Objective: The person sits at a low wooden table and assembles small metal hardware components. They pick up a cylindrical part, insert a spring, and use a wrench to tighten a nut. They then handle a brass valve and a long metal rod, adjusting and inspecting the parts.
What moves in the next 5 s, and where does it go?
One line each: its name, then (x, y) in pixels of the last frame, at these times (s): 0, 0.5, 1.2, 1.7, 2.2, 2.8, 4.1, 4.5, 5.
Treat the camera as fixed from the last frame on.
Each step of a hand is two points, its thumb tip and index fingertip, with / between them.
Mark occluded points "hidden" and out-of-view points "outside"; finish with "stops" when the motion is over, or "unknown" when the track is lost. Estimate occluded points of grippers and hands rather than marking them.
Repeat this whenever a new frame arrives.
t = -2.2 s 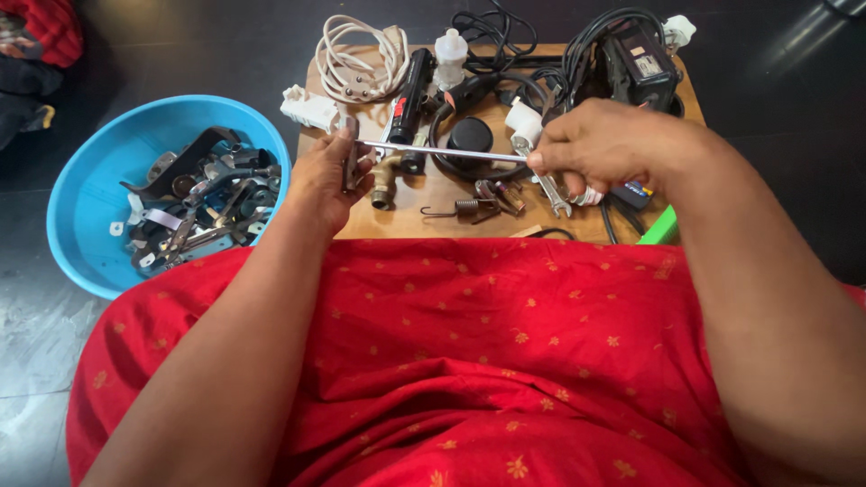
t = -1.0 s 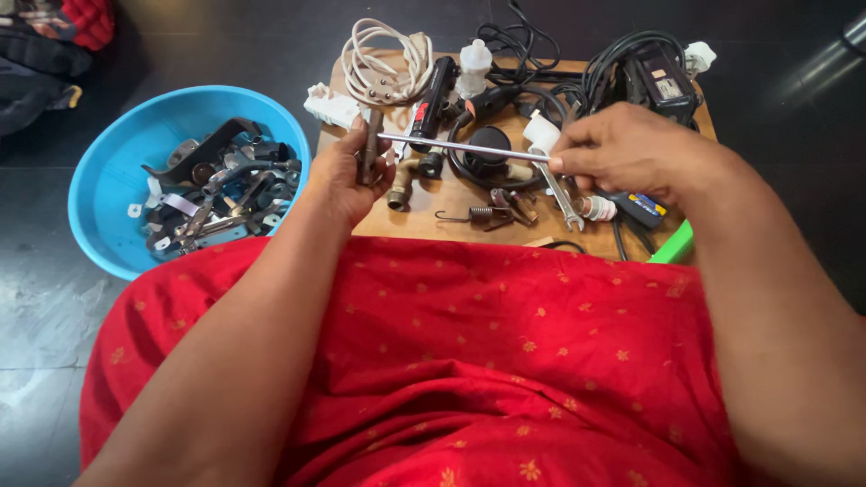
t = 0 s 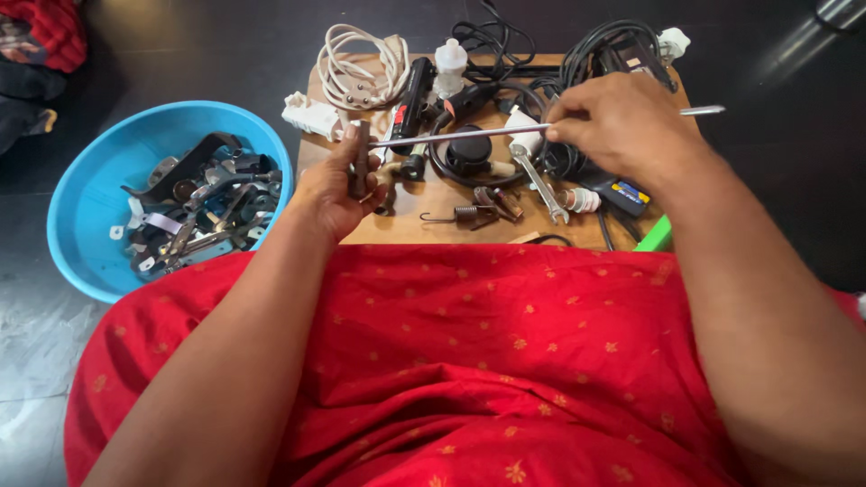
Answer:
long thin silver metal rod: (544, 127) (540, 164) (490, 160) (503, 163) (494, 172) (507, 189) (568, 166) (558, 169) (557, 170)
dark cylindrical metal socket tube: (360, 158) (366, 150) (359, 161) (360, 159) (375, 163) (390, 171) (364, 160) (367, 159) (378, 164)
left hand: (344, 125)/(363, 143) (356, 126)/(375, 132) (336, 123)/(368, 136) (336, 121)/(370, 139) (365, 125)/(389, 143) (396, 141)/(405, 156) (345, 132)/(374, 141) (349, 128)/(380, 135) (374, 131)/(393, 148)
right hand: (549, 137)/(551, 127) (529, 160)/(528, 172) (506, 171)/(525, 167) (509, 147)/(518, 163) (488, 175)/(505, 183) (463, 191)/(482, 179) (514, 165)/(502, 155) (508, 168)/(496, 159) (507, 174)/(519, 166)

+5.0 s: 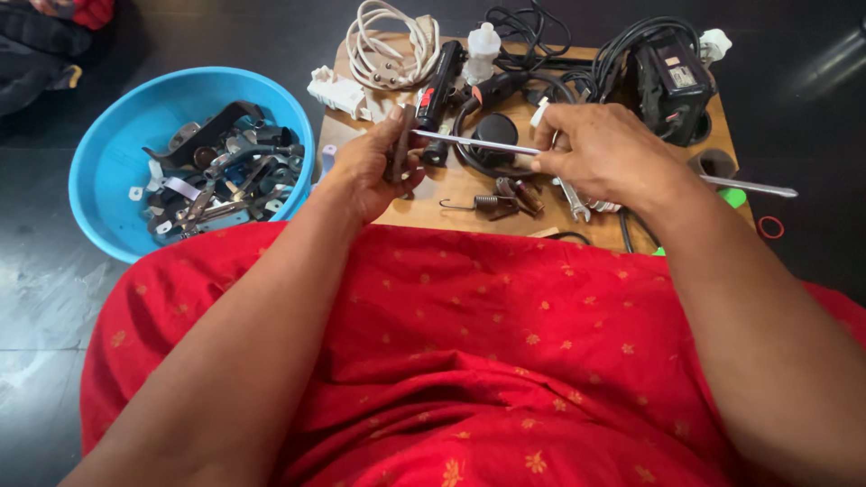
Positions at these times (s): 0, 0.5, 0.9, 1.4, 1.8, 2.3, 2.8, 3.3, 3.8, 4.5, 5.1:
long thin silver metal rod: (589, 161) (552, 151) (543, 159) (568, 163) (559, 152) (562, 163) (542, 153) (548, 159) (551, 177) (569, 172) (579, 172)
dark cylindrical metal socket tube: (401, 143) (399, 135) (404, 137) (391, 136) (413, 126) (436, 132) (411, 144) (376, 138) (383, 132) (383, 134) (383, 139)
left hand: (399, 108)/(417, 127) (385, 95)/(409, 119) (385, 101)/(411, 119) (390, 96)/(407, 117) (408, 85)/(428, 110) (440, 101)/(438, 126) (414, 111)/(416, 141) (363, 107)/(370, 132) (363, 111)/(387, 120) (373, 120)/(387, 125) (378, 123)/(390, 133)
right hand: (536, 162)/(548, 154) (523, 152)/(535, 148) (514, 167)/(529, 158) (523, 167)/(529, 168) (535, 154)/(547, 169) (530, 164)/(550, 171) (529, 165)/(545, 157) (530, 164)/(532, 170) (522, 177)/(517, 180) (539, 169)/(535, 169) (554, 176)/(546, 173)

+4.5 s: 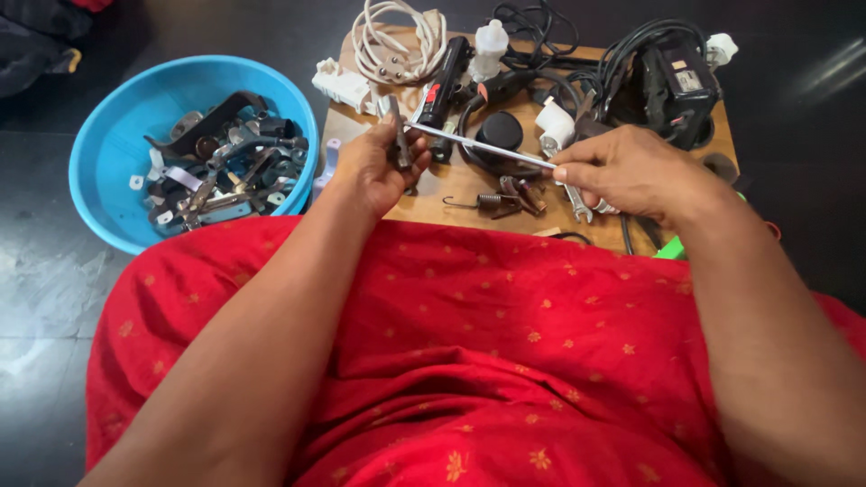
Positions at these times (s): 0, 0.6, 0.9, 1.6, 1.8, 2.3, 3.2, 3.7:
long thin silver metal rod: (585, 176) (594, 177) (594, 174) (591, 170) (597, 165) (604, 159) (588, 178) (565, 191)
dark cylindrical metal socket tube: (398, 133) (397, 137) (403, 135) (403, 136) (405, 130) (408, 123) (418, 141) (434, 146)
left hand: (389, 118)/(402, 124) (393, 121)/(404, 131) (396, 120)/(405, 128) (391, 121)/(408, 126) (392, 117)/(417, 125) (391, 117)/(415, 116) (417, 111)/(431, 129) (432, 116)/(438, 132)
right hand: (556, 173)/(551, 172) (570, 179)/(561, 177) (570, 176)/(561, 170) (573, 171)/(567, 160) (577, 167)/(571, 153) (582, 162)/(576, 145) (548, 169)/(573, 174) (534, 173)/(538, 188)

